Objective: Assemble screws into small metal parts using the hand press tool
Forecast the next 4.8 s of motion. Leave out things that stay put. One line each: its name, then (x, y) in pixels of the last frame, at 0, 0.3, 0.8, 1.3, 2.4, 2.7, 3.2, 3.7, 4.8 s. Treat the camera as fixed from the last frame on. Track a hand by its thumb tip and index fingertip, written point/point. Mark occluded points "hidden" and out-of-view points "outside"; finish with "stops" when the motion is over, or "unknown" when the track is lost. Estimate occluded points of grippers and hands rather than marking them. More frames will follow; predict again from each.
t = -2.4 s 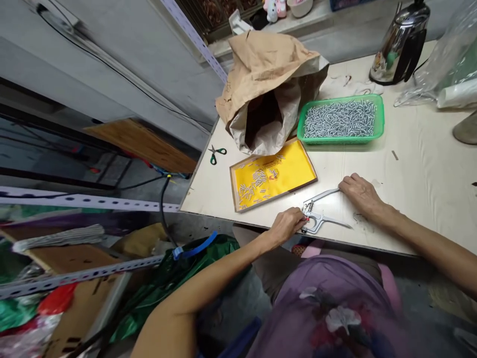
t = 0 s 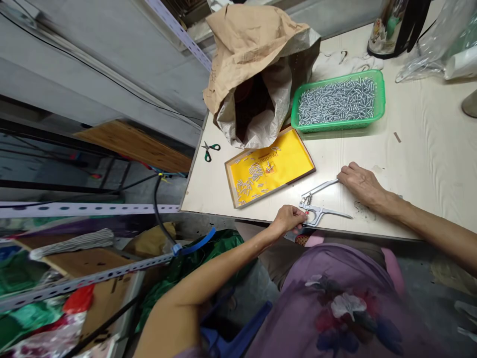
left hand: (307, 217)/(306, 221) (307, 218)/(306, 220) (308, 215)/(305, 214) (331, 206)/(329, 202) (301, 212)/(296, 214) (293, 183)/(292, 185) (266, 162)/(269, 168) (272, 171)/(275, 173) (303, 215)/(301, 218)
right hand: (342, 177)/(341, 185) (335, 215)/(341, 188) (339, 214)/(343, 201) (336, 203)/(337, 202) (334, 168)/(331, 175) (334, 168)/(333, 176) (336, 168)/(333, 175) (335, 168)/(333, 176) (333, 172)/(334, 180)

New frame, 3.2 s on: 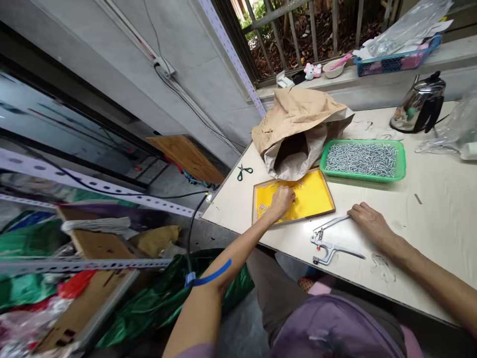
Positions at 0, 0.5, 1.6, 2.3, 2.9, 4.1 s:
left hand: (291, 194)/(292, 199) (294, 203)/(297, 205) (316, 255)/(314, 257) (318, 256)/(313, 257) (322, 257)/(314, 258) (316, 259)/(312, 260)
right hand: (355, 214)/(352, 220) (355, 214)/(351, 221) (352, 217)/(352, 225) (353, 216)/(352, 226) (345, 261)/(349, 228) (351, 261)/(349, 265)

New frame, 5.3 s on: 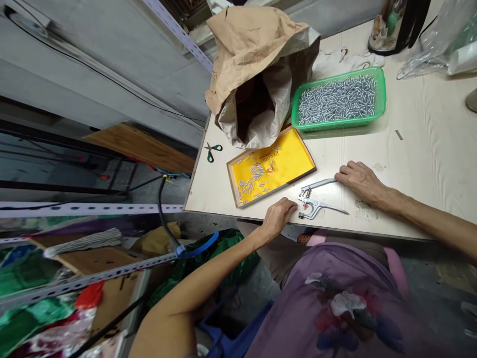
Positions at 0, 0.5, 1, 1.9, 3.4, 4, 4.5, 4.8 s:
silver hand press pliers: (313, 200) (320, 198) (321, 201) (320, 201) (320, 203) (321, 204) (321, 204) (329, 201)
left hand: (294, 207)/(296, 209) (307, 209)/(308, 210) (278, 122)/(281, 116) (268, 162)/(271, 166) (317, 218)/(311, 219) (317, 220)/(312, 220) (314, 215)/(309, 219) (338, 213)/(341, 193)
right hand: (341, 176)/(340, 182) (347, 174)/(348, 181) (351, 174)/(348, 181) (351, 174)/(348, 181) (347, 177)/(346, 185) (337, 191)/(343, 185) (339, 208)/(342, 189) (342, 210)/(342, 194)

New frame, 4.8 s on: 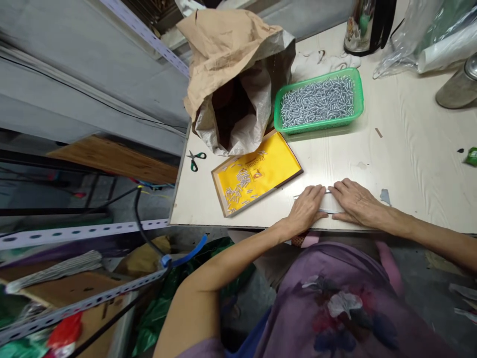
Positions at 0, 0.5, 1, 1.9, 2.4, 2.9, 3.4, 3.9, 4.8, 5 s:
silver hand press pliers: (316, 203) (308, 203) (302, 205) (303, 208) (302, 206) (303, 207) (304, 208) (303, 207) (303, 207) (308, 205)
left hand: (327, 213)/(328, 193) (328, 206)/(321, 206) (337, 222)/(334, 202) (301, 207)/(305, 199) (258, 176)/(263, 180) (294, 214)/(294, 217) (301, 216)/(296, 222) (298, 218)/(297, 223) (298, 210)/(296, 211) (321, 213)/(320, 196)
right hand: (330, 210)/(329, 194) (329, 202)/(330, 207) (328, 186)/(328, 184) (282, 168)/(283, 172) (315, 186)/(314, 187) (325, 210)/(326, 213) (324, 211)/(327, 215) (324, 211)/(326, 215) (326, 207)/(312, 189) (326, 209)/(313, 188)

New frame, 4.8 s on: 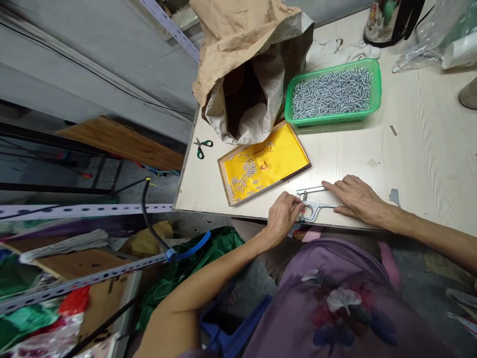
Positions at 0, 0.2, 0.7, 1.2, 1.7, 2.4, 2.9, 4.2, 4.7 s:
silver hand press pliers: (311, 202) (316, 200) (316, 199) (311, 199) (302, 200) (298, 205) (298, 205) (307, 202) (306, 202)
left hand: (304, 205)/(302, 205) (327, 209)/(328, 193) (335, 208)/(331, 201) (333, 203)/(330, 198) (341, 221)/(344, 208) (252, 178)/(256, 178) (254, 182)/(256, 186) (302, 213)/(298, 216) (299, 212)/(296, 217)
right hand: (333, 203)/(321, 184) (333, 206)/(322, 183) (336, 206)/(336, 200) (335, 200)/(334, 197) (325, 170)/(326, 171) (288, 170)/(285, 172) (315, 163)/(310, 160) (323, 209)/(319, 176) (330, 204)/(317, 181)

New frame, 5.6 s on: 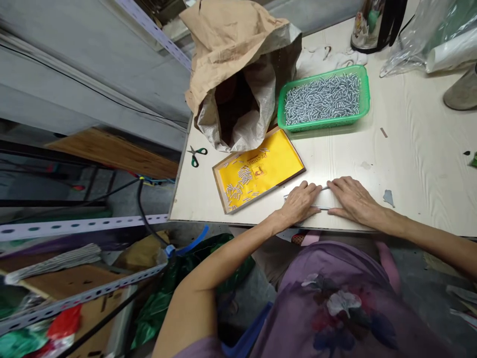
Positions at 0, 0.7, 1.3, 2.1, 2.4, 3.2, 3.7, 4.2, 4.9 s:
silver hand press pliers: (309, 201) (303, 203) (296, 205) (295, 206) (295, 206) (298, 206) (298, 206) (301, 204) (303, 202)
left hand: (319, 209)/(321, 191) (322, 203)/(318, 207) (334, 225)/(335, 212) (251, 190)/(255, 192) (252, 190)/(255, 194) (292, 216)/(289, 222) (293, 217)/(288, 221) (303, 211)/(301, 201) (322, 211)/(318, 203)
right hand: (327, 207)/(324, 184) (326, 201)/(328, 207) (317, 175)/(318, 175) (294, 123)/(294, 123) (305, 195)/(309, 196) (316, 212)/(317, 215) (315, 210)/(306, 180) (319, 208)/(306, 192) (325, 208)/(322, 203)

